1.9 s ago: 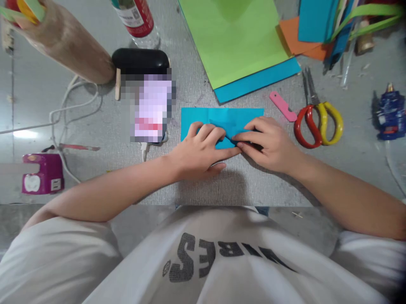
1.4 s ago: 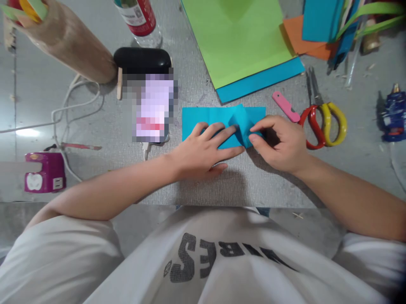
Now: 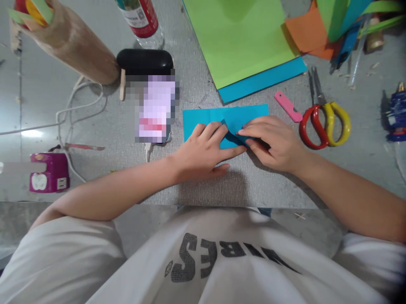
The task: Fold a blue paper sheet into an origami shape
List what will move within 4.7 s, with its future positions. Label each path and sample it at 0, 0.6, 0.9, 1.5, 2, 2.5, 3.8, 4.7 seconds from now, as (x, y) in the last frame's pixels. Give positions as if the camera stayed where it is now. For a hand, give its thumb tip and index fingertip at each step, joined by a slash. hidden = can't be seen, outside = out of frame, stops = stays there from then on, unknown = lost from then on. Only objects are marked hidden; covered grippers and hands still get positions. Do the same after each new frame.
left hand: (224, 161)/(244, 146) (222, 161)/(242, 149) (222, 161)/(243, 147) (223, 162)/(244, 148) (224, 153)/(239, 134) (222, 157)/(237, 131) (218, 158)/(242, 141) (221, 157)/(242, 142)
right hand: (247, 142)/(233, 137) (242, 142)/(232, 140) (244, 140)/(239, 128) (240, 146)/(242, 120) (237, 139)/(245, 113) (242, 137)/(236, 132) (249, 136)/(250, 126) (239, 144)/(225, 119)

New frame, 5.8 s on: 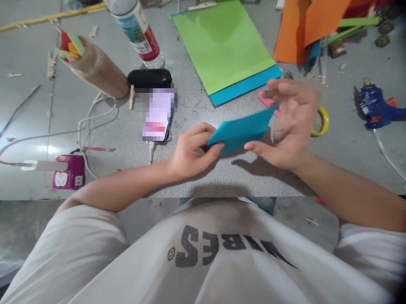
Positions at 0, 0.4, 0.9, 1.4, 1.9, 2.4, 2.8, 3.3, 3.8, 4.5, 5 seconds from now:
blue origami paper sheet: (242, 130) (246, 144) (245, 133) (241, 135) (242, 134) (243, 132) (243, 130) (244, 127) (244, 123) (242, 123) (237, 129)
left hand: (223, 145)/(219, 148) (224, 145)/(217, 119) (217, 149)/(221, 133) (219, 154)/(228, 130) (223, 161)/(230, 117) (229, 161)/(224, 109) (222, 157)/(223, 123) (219, 155)/(223, 133) (217, 150)/(225, 140) (224, 148)/(226, 138) (222, 150)/(226, 138)

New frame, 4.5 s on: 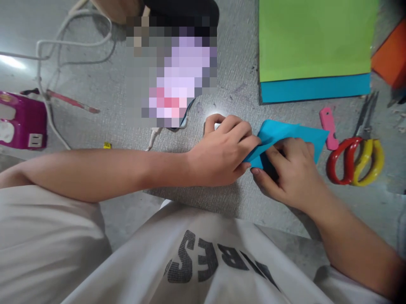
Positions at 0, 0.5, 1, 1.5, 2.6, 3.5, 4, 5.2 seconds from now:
blue origami paper sheet: (282, 138) (277, 146) (274, 175) (268, 187) (267, 187) (260, 187) stops
left hand: (244, 158)/(251, 146) (240, 158)/(251, 146) (232, 171)/(247, 170) (233, 179)/(241, 175) (233, 176)/(249, 170) (229, 173)/(246, 169) (241, 167)/(237, 162) (237, 180)/(224, 169)
right hand: (254, 167)/(254, 154) (279, 159)/(288, 119) (282, 167)/(276, 175) (259, 165)/(266, 165) (253, 156)/(268, 151) (252, 174)/(263, 181) (255, 170)/(265, 182) (256, 175)/(254, 164)

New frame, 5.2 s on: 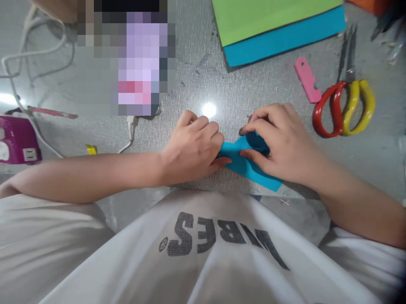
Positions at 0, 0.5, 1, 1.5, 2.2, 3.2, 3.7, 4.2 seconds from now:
blue origami paper sheet: (249, 160) (256, 169) (243, 164) (245, 158) (248, 142) (273, 134) (267, 128) (261, 115)
left hand: (226, 156)/(212, 149) (239, 156)/(227, 148) (246, 148)/(226, 140) (246, 139)/(227, 136) (236, 120)/(217, 127) (219, 150)/(209, 138) (226, 165)/(219, 140) (241, 135)/(213, 125)
right hand: (244, 147)/(239, 137) (247, 152)/(264, 156) (239, 149)/(249, 138) (230, 144)/(259, 156) (241, 134)/(253, 128) (273, 159)/(261, 160) (274, 143)/(264, 137) unknown

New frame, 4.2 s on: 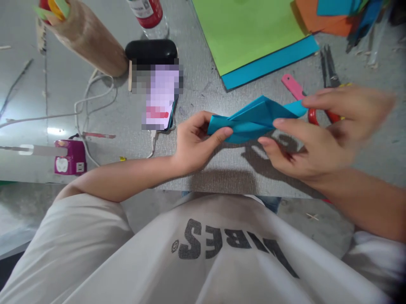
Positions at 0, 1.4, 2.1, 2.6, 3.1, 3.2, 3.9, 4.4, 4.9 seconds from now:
blue origami paper sheet: (255, 121) (252, 133) (251, 133) (250, 138) (254, 144) (255, 143) (255, 145) (254, 146) (251, 139)
left hand: (240, 136)/(218, 133) (243, 145)/(234, 135) (242, 144)/(235, 135) (248, 148)/(232, 141) (248, 155)/(232, 148) (246, 149)/(232, 146) (243, 143)/(235, 140) (247, 148)/(235, 140) (242, 136)/(236, 133)

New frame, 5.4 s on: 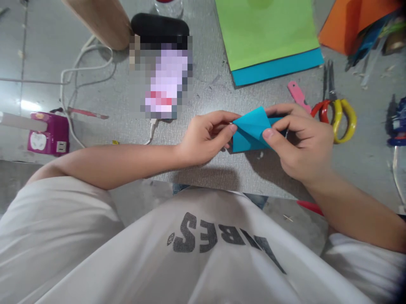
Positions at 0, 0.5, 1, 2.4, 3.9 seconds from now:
blue origami paper sheet: (255, 131) (254, 130) (254, 121) (252, 144) (255, 141)
left hand: (245, 125)/(243, 125) (239, 125)/(238, 126) (233, 97)/(221, 110) (254, 128)/(231, 129) (253, 131)/(233, 133)
right hand: (260, 131)/(265, 140) (259, 133)/(265, 146) (273, 160)/(272, 106) (253, 148)/(245, 139) (261, 154)/(245, 145)

